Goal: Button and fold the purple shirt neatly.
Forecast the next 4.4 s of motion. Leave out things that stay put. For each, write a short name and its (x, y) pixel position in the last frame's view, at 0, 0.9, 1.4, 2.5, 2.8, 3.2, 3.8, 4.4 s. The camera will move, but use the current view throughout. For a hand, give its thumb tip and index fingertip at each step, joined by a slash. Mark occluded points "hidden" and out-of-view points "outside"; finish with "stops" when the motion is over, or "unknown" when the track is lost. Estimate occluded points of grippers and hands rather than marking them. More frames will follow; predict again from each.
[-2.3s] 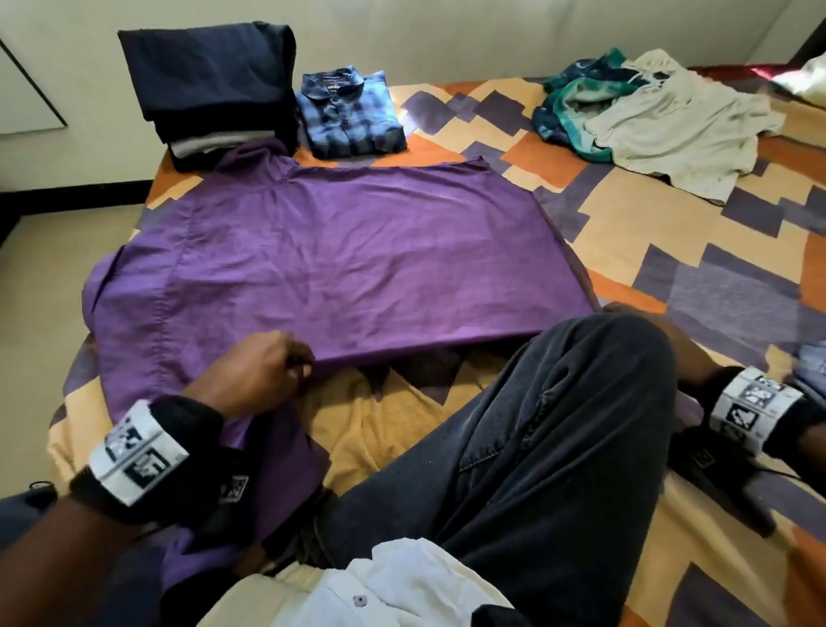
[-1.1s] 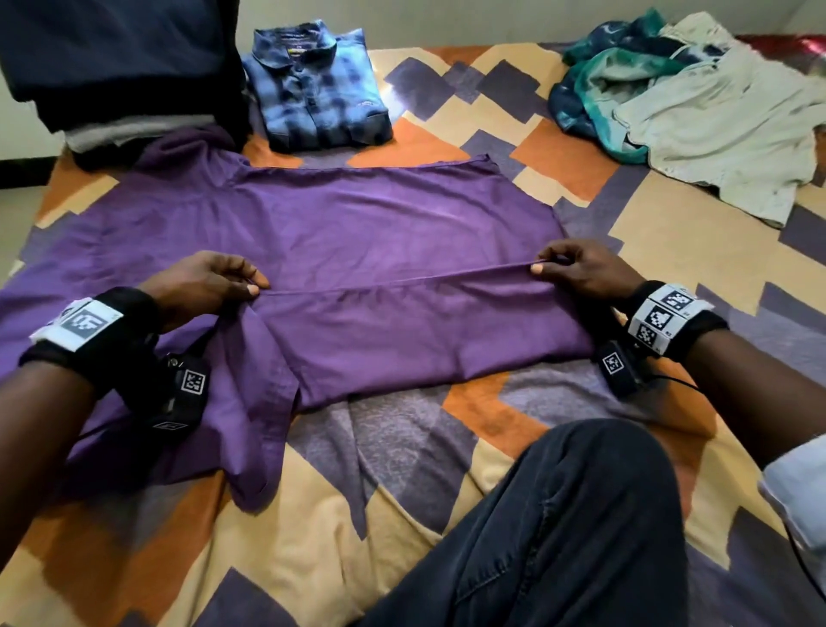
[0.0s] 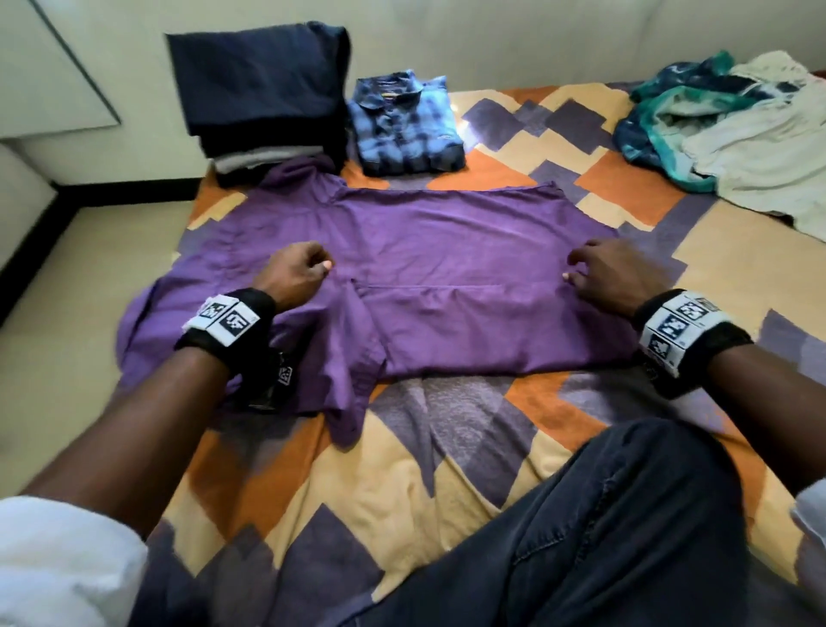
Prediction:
purple shirt: (381, 284) (332, 300) (372, 294) (379, 287) (378, 288) (394, 293) (375, 294) (371, 284)
left hand: (323, 267)/(326, 273) (155, 313)/(182, 351) (154, 381)/(146, 396) (373, 356)/(352, 319) (395, 355)/(372, 306) (312, 333)/(296, 297) (287, 348)/(241, 309) (272, 345)/(229, 309)
right hand: (571, 275)/(576, 268) (256, 162)/(260, 99) (326, 394)/(343, 373) (491, 317)/(516, 293) (546, 290)/(587, 264) (476, 293)/(500, 263) (342, 241)/(353, 229) (268, 231)/(281, 226)

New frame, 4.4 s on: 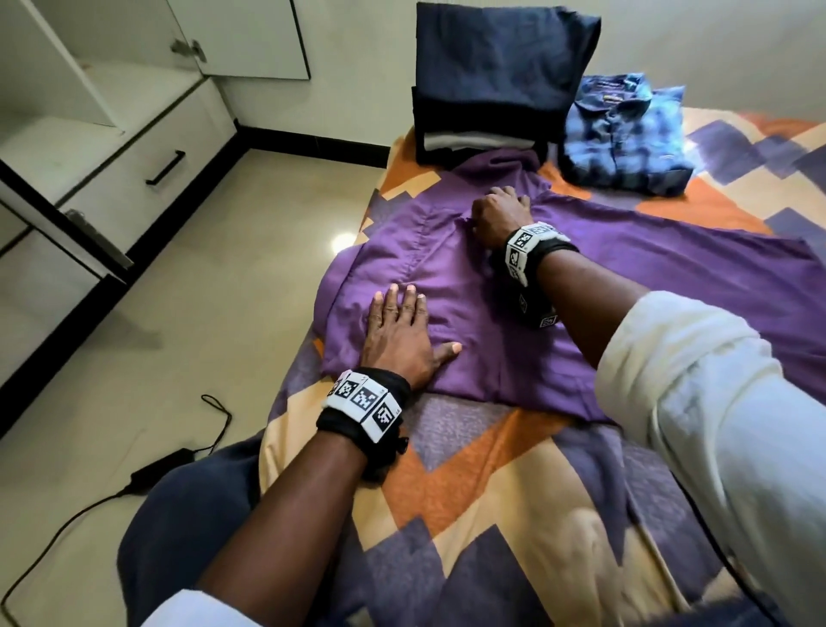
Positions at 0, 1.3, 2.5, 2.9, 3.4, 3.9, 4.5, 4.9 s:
purple shirt: (568, 304) (632, 339) (632, 336) (615, 327) (606, 320) (608, 310) (585, 329) (580, 334)
left hand: (454, 339)/(416, 290) (382, 321)/(368, 350) (429, 336)/(415, 328) (503, 387)/(488, 327) (517, 383)/(543, 352) (529, 331)/(537, 318) (555, 207)/(564, 196) (559, 204)/(550, 198)
right hand: (465, 220)/(475, 217) (611, 386)/(617, 388) (624, 371)/(648, 354) (545, 363)/(556, 331) (584, 315)/(596, 304) (642, 299)/(631, 295) (788, 253)/(774, 243) (793, 239)/(779, 240)

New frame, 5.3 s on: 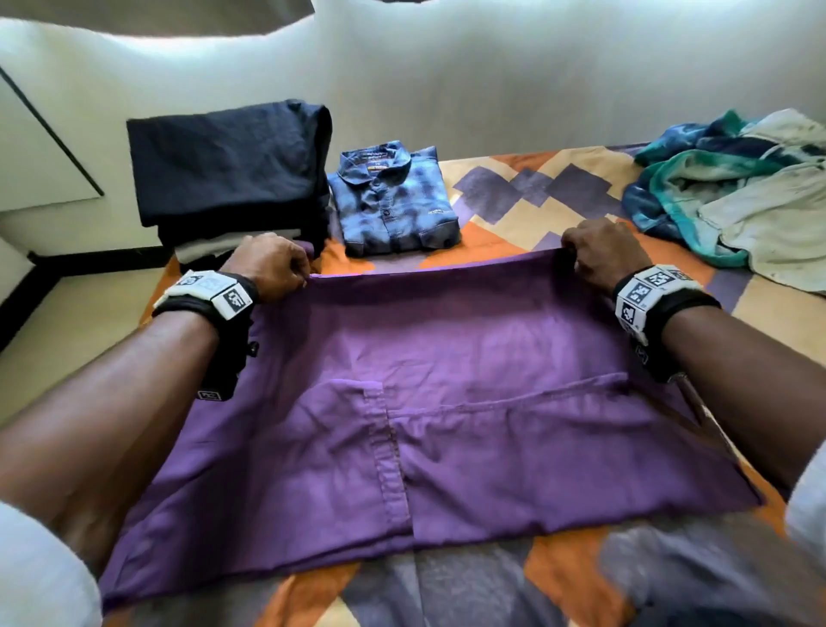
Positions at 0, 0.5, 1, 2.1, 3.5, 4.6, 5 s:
purple shirt: (400, 401) (389, 434) (390, 445) (383, 431) (377, 437) (364, 471) (367, 466)
left hand: (298, 283)/(306, 278) (283, 372)/(287, 369) (308, 478)/(283, 472) (540, 497)/(531, 400) (384, 424)/(378, 381) (114, 420)/(109, 429) (127, 461)/(153, 452)
right hand: (583, 253)/(572, 250) (635, 347)/(614, 338) (634, 414)/(633, 413) (605, 310)/(617, 303) (544, 359)/(560, 339) (195, 475)/(215, 465) outside/(217, 624)

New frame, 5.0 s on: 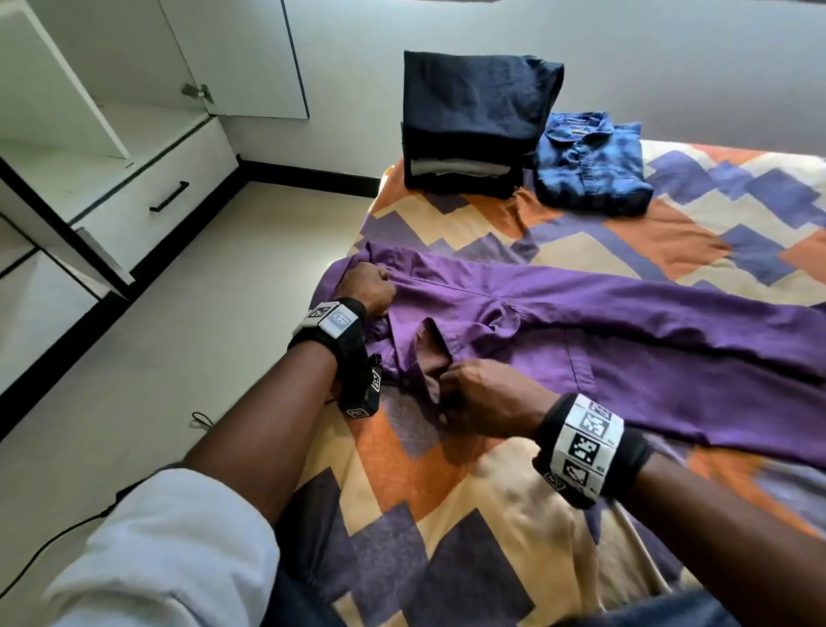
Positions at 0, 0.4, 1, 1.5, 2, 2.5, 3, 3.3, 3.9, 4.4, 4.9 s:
purple shirt: (581, 343) (587, 347) (561, 341) (531, 340) (541, 340) (543, 340) (558, 344) (599, 352) (587, 353) (585, 349) (587, 345)
left hand: (384, 295)/(395, 297) (416, 288)/(420, 275) (571, 315)/(544, 304) (627, 370)/(629, 330) (627, 373)/(642, 335) (628, 372)/(639, 335) (573, 325)/(560, 289) (408, 304)/(413, 292) (385, 305)/(385, 277) (386, 308)/(406, 269) (378, 280)/(371, 270)
right hand: (441, 419)/(453, 410) (493, 370)/(493, 342) (741, 346)/(740, 362) (753, 359)/(785, 337) (776, 326)/(804, 312) (723, 326)/(728, 313) (729, 346)/(778, 344) (570, 352)/(565, 329) (418, 428)/(431, 427) (444, 416)/(457, 412) (437, 402)/(452, 418)

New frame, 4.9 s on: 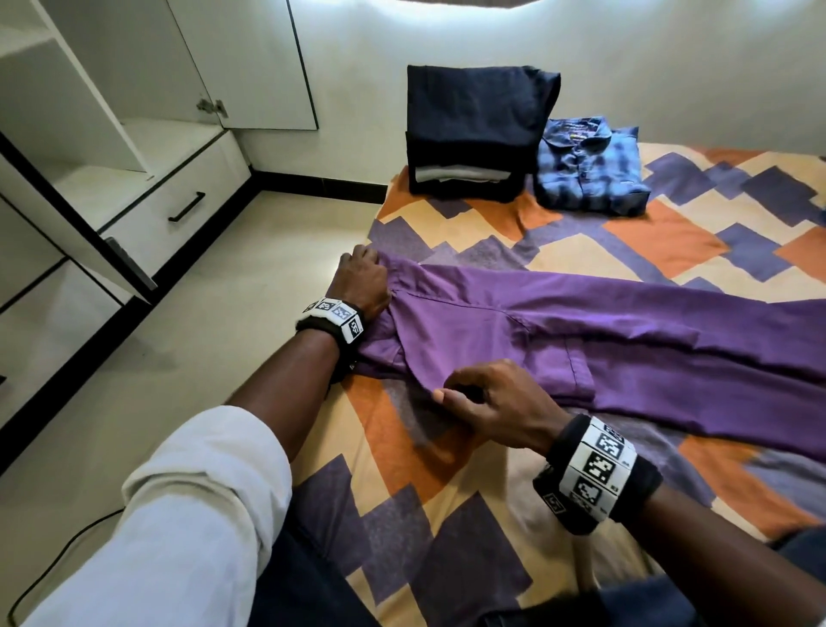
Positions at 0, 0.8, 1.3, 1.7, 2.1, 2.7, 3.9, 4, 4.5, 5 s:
left hand: (385, 282)/(379, 272) (371, 266)/(365, 265) (406, 309)/(417, 298) (400, 315)/(415, 291) (383, 295)/(399, 290) (415, 255)/(417, 257) (411, 259)/(411, 260) (413, 259)/(413, 252) (495, 338)/(488, 296) (494, 340)/(484, 299)
right hand: (440, 391)/(454, 407) (529, 264)/(530, 252) (415, 458)/(437, 429) (438, 445)/(444, 449) (548, 283)/(550, 269) (573, 285)/(570, 281) (571, 277)/(579, 269) (575, 274)/(588, 265) (564, 347)/(584, 363) (614, 352)/(614, 342)

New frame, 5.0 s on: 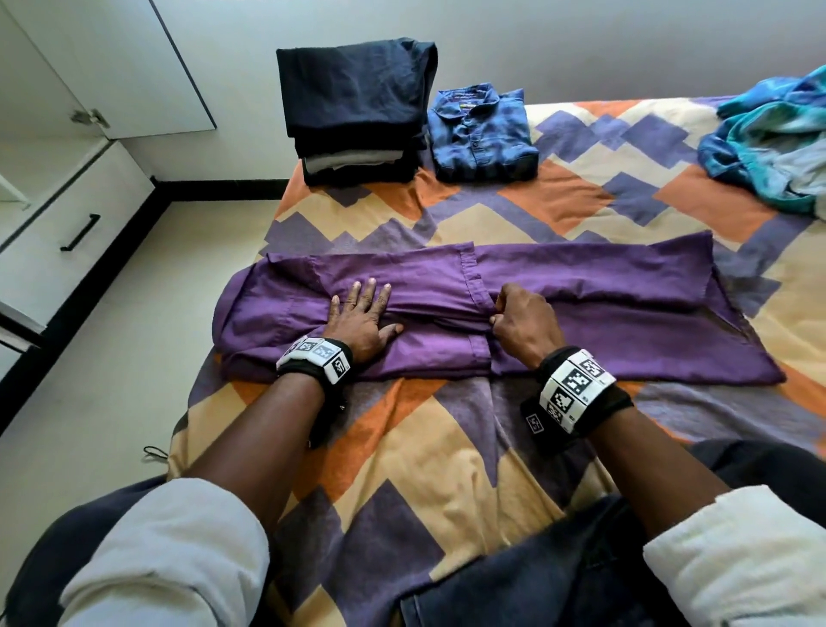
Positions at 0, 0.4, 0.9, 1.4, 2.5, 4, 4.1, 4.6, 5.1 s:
purple shirt: (484, 310) (484, 312) (483, 311) (467, 308) (475, 311) (401, 312) (401, 314) (405, 316) (418, 310)
left hand: (399, 324)/(386, 284) (413, 317)/(408, 280) (414, 309)/(397, 293) (531, 317)/(513, 281) (732, 326)/(717, 305) (478, 311)/(455, 311) (468, 326)/(459, 311) (473, 271)/(471, 267) (475, 256)/(498, 231)
right hand: (504, 316)/(505, 307) (455, 333)/(450, 328) (470, 315)/(470, 318) (630, 294)/(628, 290) (688, 249)/(704, 247) (526, 309)/(518, 307) (528, 317)/(519, 300) (553, 311)/(552, 309) (448, 353)/(473, 332)

